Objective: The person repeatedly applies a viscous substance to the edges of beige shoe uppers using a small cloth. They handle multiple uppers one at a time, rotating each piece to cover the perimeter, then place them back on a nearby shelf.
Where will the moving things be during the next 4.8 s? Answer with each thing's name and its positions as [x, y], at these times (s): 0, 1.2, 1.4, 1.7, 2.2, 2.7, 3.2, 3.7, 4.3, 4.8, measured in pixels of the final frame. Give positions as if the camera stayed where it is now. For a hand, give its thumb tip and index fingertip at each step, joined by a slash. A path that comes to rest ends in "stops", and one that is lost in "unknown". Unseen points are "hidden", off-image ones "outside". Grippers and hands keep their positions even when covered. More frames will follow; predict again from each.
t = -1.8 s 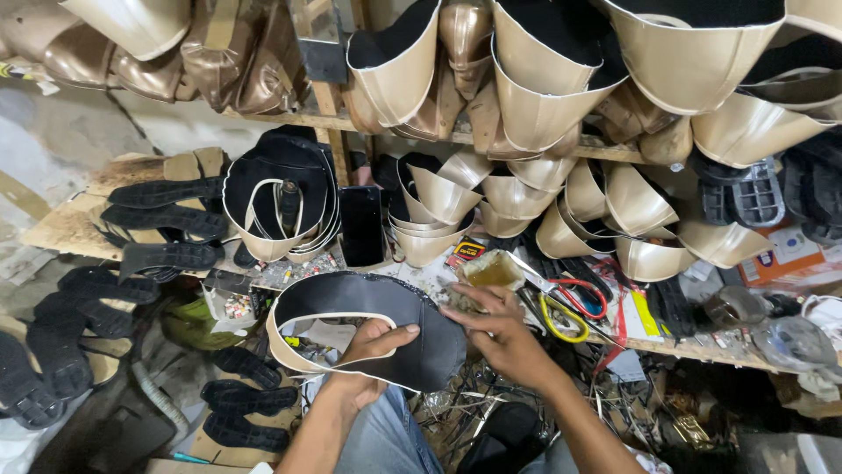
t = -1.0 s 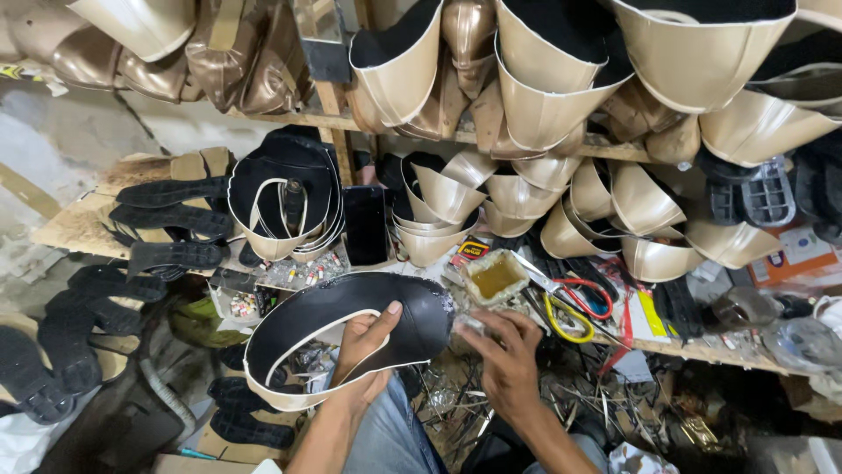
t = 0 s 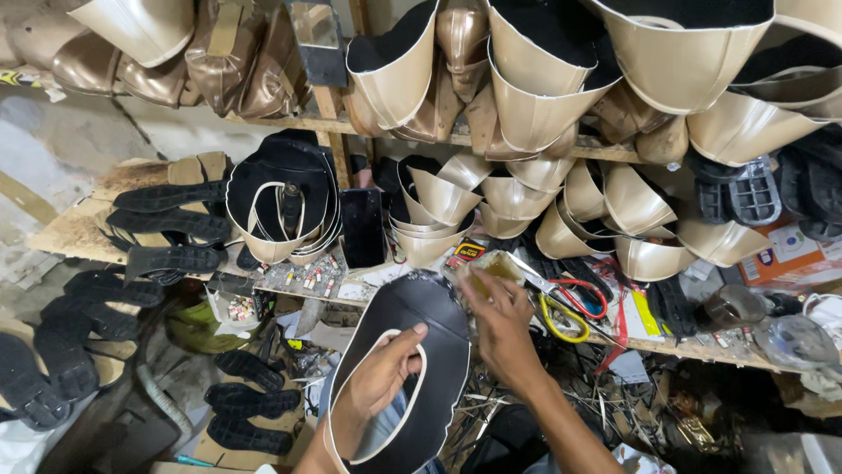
beige shoe upper with black lining: [401, 366] [382, 332] [389, 333] [381, 325] [393, 331] [392, 317] [396, 306] [389, 314] [323, 321] [713, 111]
left hand: [417, 329]/[412, 345] [414, 327]/[419, 313] [420, 321]/[424, 319] [411, 308]/[412, 314] [412, 333]/[407, 319] [423, 322]/[427, 306] [415, 307]/[411, 290] [420, 329]/[427, 304] [354, 295]/[348, 290] [341, 320]/[353, 305]
right hand: [486, 324]/[457, 283] [474, 313]/[476, 298] [468, 338]/[449, 294] [474, 359]/[441, 325] [473, 290]/[478, 279] [474, 319]/[459, 280] [479, 362]/[442, 344] [491, 326]/[465, 295] [396, 402]/[489, 317] [784, 283]/outside

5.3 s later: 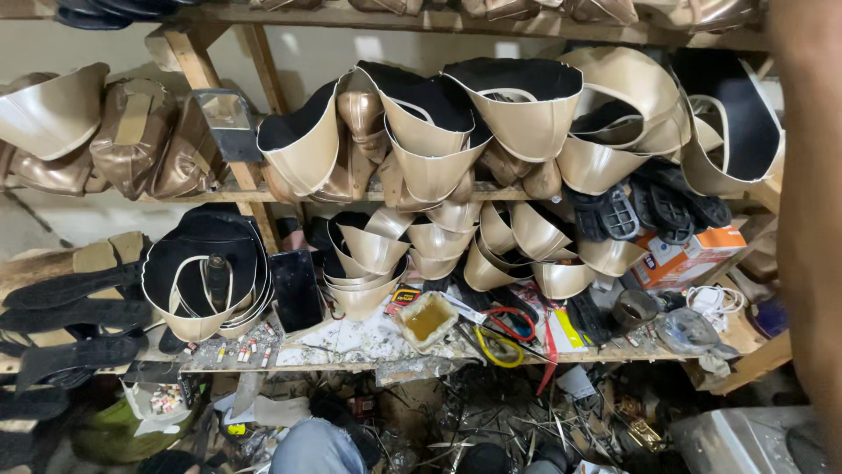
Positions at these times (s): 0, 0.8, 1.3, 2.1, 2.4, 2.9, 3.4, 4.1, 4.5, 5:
beige shoe upper with black lining: [300, 142] [302, 132] [312, 156] [336, 253] [380, 256] [352, 244] [291, 257] [291, 257] [291, 257] hidden
nested stack of beige shoe uppers: [428, 134] [428, 134] [428, 134] [428, 134] [428, 134] [428, 134] [422, 127] [401, 161] [288, 348] [323, 232]
wide beige shoe upper with black lining: [522, 108] [522, 108] [522, 108] [522, 108] [522, 108] [522, 108] [522, 108] [541, 91] stops
left hand: [222, 417]/[218, 413] [321, 146]/[251, 145] [304, 270]/[261, 246] [332, 281]/[326, 272] [353, 298]/[342, 280] [341, 274]/[334, 250] [443, 203]/[402, 130] [390, 295]/[364, 288] [318, 425]/[286, 443] [358, 244]/[320, 225]
right hand: outside [550, 286]/[588, 220] [490, 343]/[513, 285] [496, 408]/[525, 376] [468, 398]/[494, 364] [443, 388]/[470, 350] [483, 332]/[528, 278] [549, 140]/[628, 74] [566, 144]/[588, 115] [576, 156]/[587, 157]

